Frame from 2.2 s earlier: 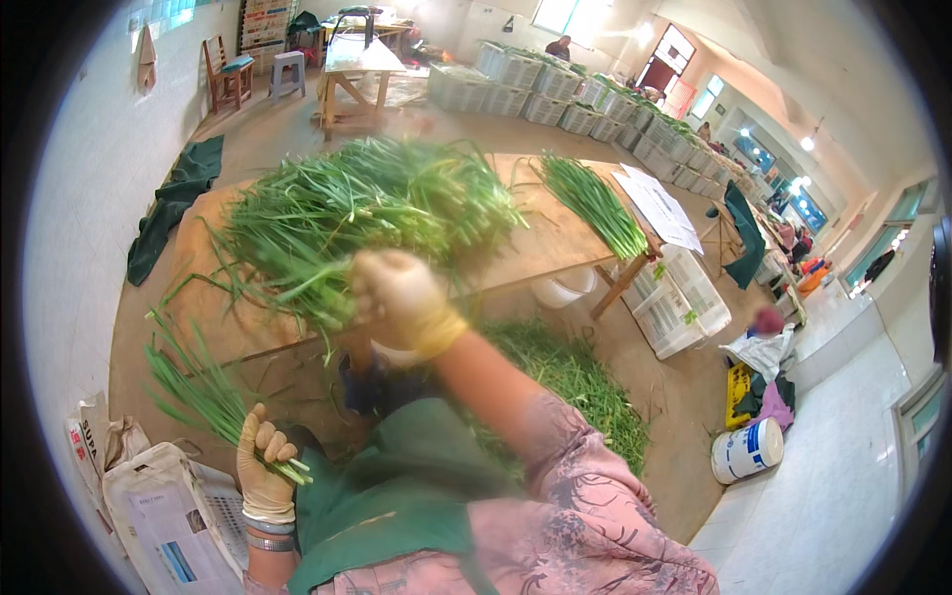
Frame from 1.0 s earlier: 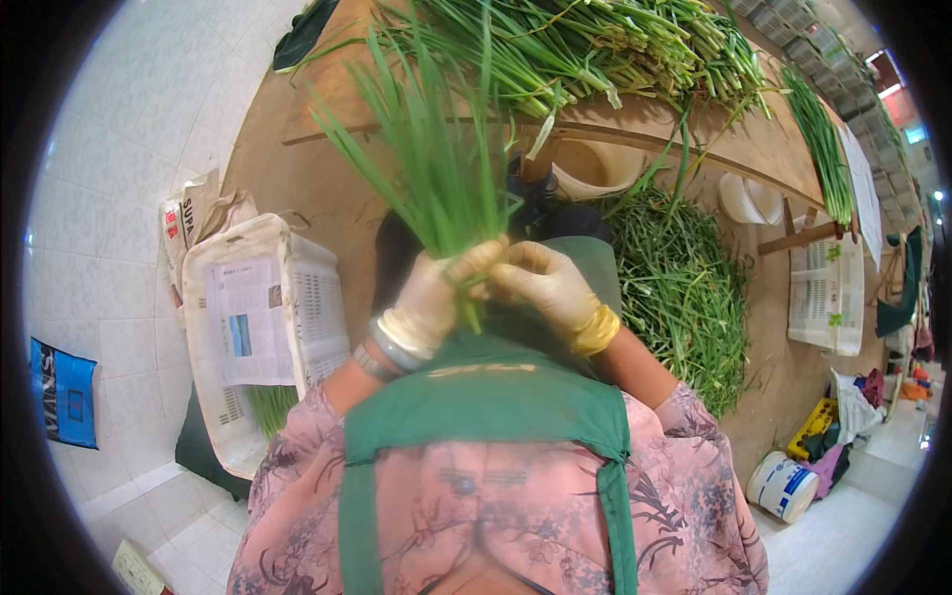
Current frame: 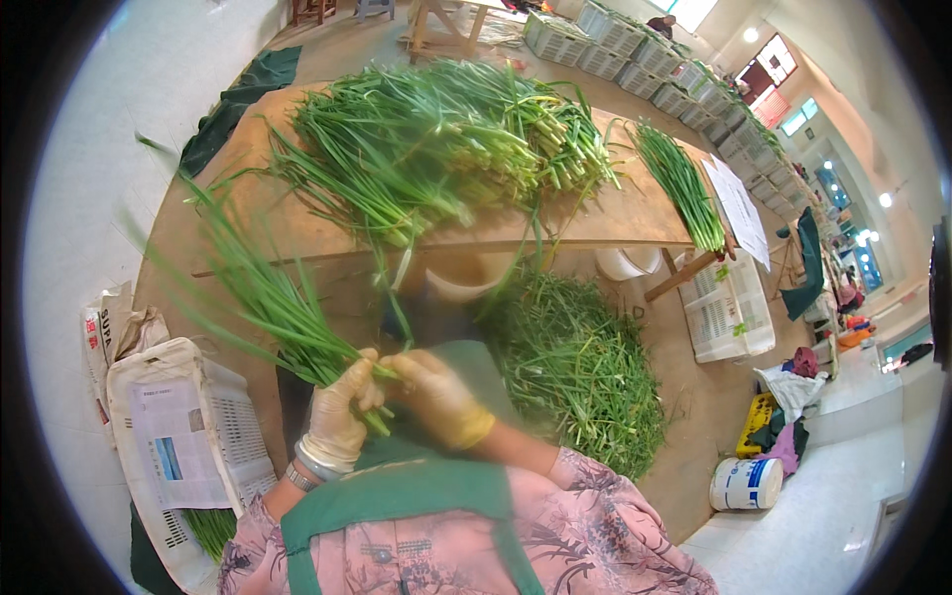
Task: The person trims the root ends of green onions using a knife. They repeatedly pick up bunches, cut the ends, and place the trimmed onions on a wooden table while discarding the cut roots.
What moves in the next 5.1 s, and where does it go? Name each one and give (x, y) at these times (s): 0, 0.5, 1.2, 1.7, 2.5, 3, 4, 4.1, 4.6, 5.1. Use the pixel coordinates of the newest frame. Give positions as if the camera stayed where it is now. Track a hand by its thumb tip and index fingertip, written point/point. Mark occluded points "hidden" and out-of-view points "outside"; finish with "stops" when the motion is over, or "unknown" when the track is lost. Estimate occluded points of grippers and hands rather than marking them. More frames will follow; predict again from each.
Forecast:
bunch of green onions: (295, 327) (293, 316) (305, 318) (323, 334) (265, 321) (253, 331) (273, 337) (283, 325) (293, 327) (274, 327)
green onion stalk: hidden hidden (386, 264) (394, 291) hidden hidden hidden hidden hidden hidden
green onion stalk: hidden hidden hidden hidden (351, 202) (374, 233) (342, 346) (350, 342) (359, 350) hidden
left hand: (361, 358)/(371, 354) (330, 355)/(342, 344) (358, 355)/(369, 340) (383, 360)/(386, 351) (298, 343)/(314, 319) (293, 350)/(307, 338) (352, 354)/(349, 343) (357, 357)/(357, 346) (367, 366)/(368, 358) (316, 343)/(325, 331)
right hand: (402, 363)/(390, 367) (507, 291)/(511, 273) (430, 361)/(435, 353) (409, 383)/(404, 373) (407, 241)/(412, 230) (433, 278)/(446, 274) (518, 372)/(524, 369) (549, 358)/(556, 352) (414, 367)/(415, 368) (476, 289)/(483, 277)

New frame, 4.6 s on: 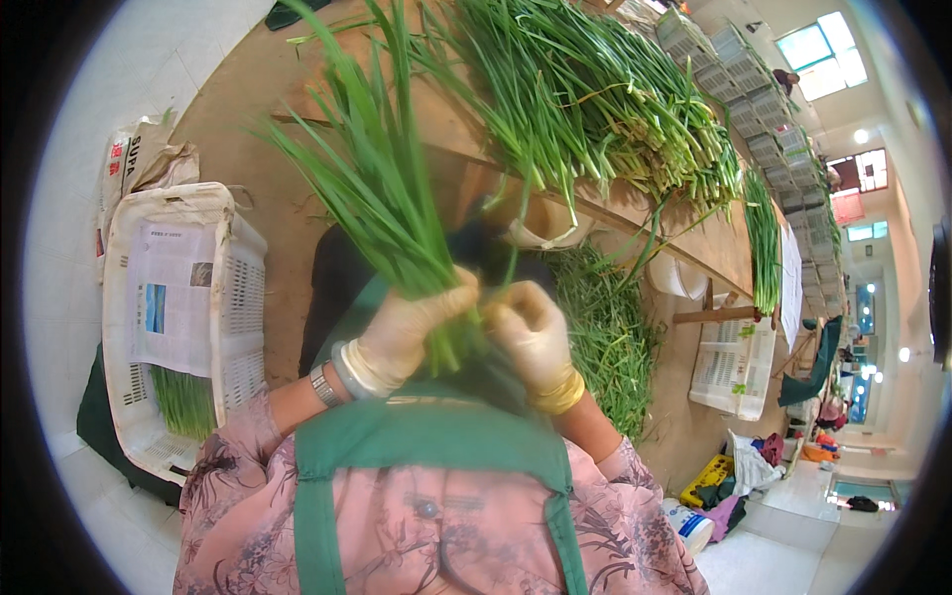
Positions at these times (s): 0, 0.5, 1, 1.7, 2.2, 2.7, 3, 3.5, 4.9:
bunch of green onions: (390, 216) (366, 208) (380, 217) (364, 215) (356, 221) (376, 225) (348, 196) (333, 188) (351, 190)
green onion stalk: hidden hidden (555, 154) (420, 289) (438, 255) (443, 260) hidden hidden hidden
left hand: (465, 292)/(465, 281) (415, 245)/(426, 234) (429, 249)/(442, 237) (410, 261)/(440, 235) (402, 251)/(418, 221) (442, 265)/(454, 236) (396, 227)/(418, 211) (386, 224)/(412, 213) (394, 231)/(424, 220)
right hand: (502, 307)/(500, 308) (594, 256)/(603, 246) (572, 202)/(589, 197) (495, 348)/(499, 342) (498, 315)/(486, 309) (506, 319)/(498, 317) (628, 362)/(630, 352) (561, 176)/(568, 181) (551, 185)/(565, 173)

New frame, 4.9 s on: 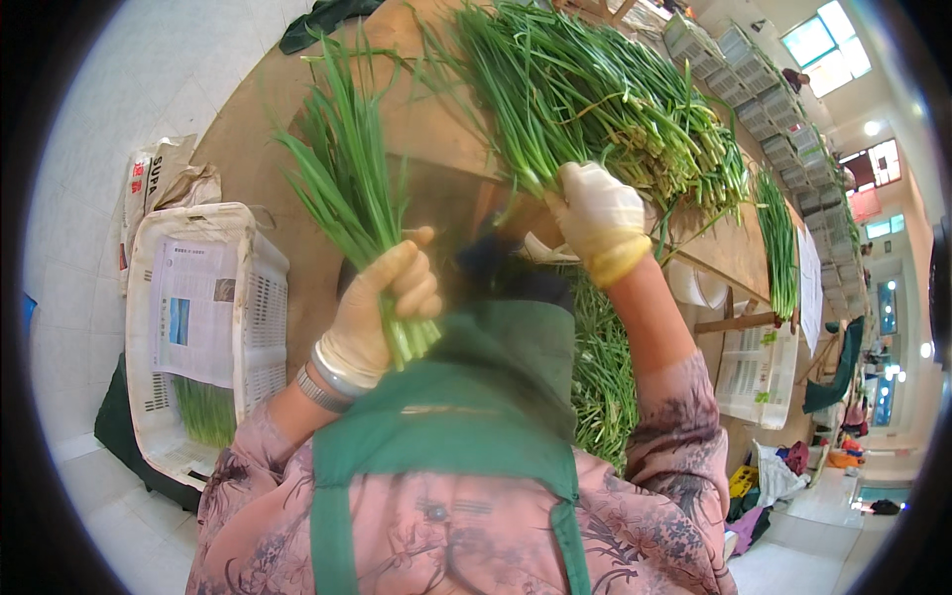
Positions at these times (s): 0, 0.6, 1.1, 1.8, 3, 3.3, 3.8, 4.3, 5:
bunch of green onions: (360, 208) (401, 228) (448, 242) (342, 208) (399, 208) (347, 198) (425, 230) (435, 237) (443, 233)
green onion stalk: (535, 149) (532, 220) (494, 254) hidden hidden hidden hidden hidden hidden
green onion stalk: hidden hidden hidden hidden hidden (530, 124) (479, 238) (480, 276) (482, 249)
left hand: (401, 245)/(429, 235) (457, 274)/(471, 265) (499, 305)/(502, 282) (387, 252)/(405, 217) (437, 258)/(458, 236) (403, 251)/(423, 230) (466, 292)/(471, 279) (482, 297)/(483, 283) (482, 291)/(491, 284)
right hand: (555, 197)/(569, 185) (559, 300)/(538, 318) (520, 334)/(530, 318) (551, 198)/(567, 207) (591, 260)/(597, 246) (558, 175)/(572, 186) (496, 318)/(489, 307) (592, 364)/(602, 340) (528, 323)/(523, 320)

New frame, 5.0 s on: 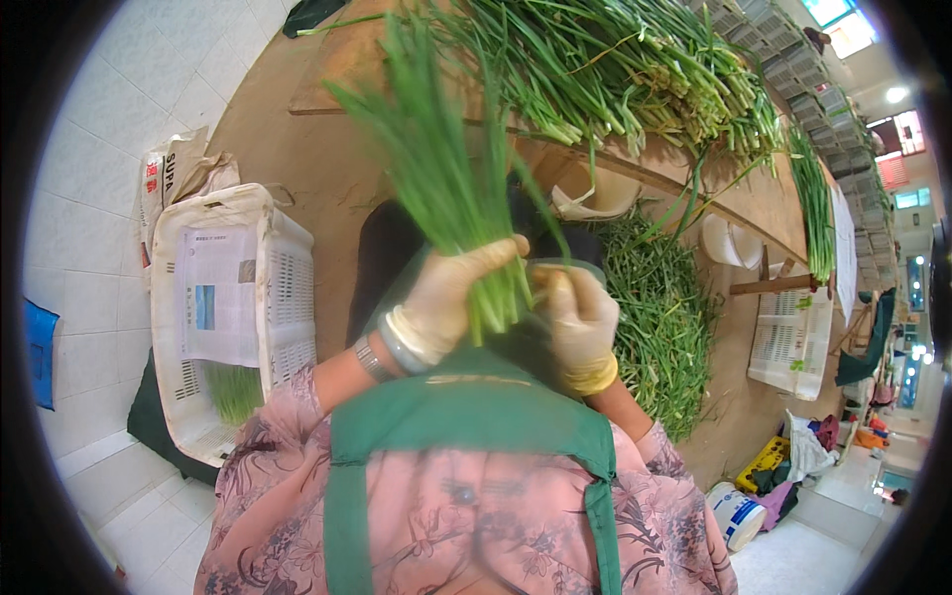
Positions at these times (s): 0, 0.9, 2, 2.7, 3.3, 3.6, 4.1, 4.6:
bunch of green onions: (458, 186) (373, 161) (437, 170) (358, 177) (345, 162) (372, 175) (438, 186) (407, 177)
green onion stalk: hidden (510, 111) (492, 189) hidden hidden hidden hidden hidden
green onion stalk: hidden hidden hidden hidden (528, 116) (520, 163) (501, 225) (488, 222)
left hand: (504, 246)/(514, 238) (442, 220)/(445, 201) (486, 223)/(494, 201) (404, 250)/(405, 226) (417, 214)/(428, 198) (446, 234)/(446, 217) (501, 241)/(505, 237) (483, 235)/(487, 229)
right hand: (556, 279)/(551, 276) (569, 167)/(570, 155) (530, 236)/(516, 241) (487, 261)/(497, 258) (576, 146)/(589, 145) (552, 220)/(564, 211) (526, 275)/(537, 260) (678, 308)/(684, 309)

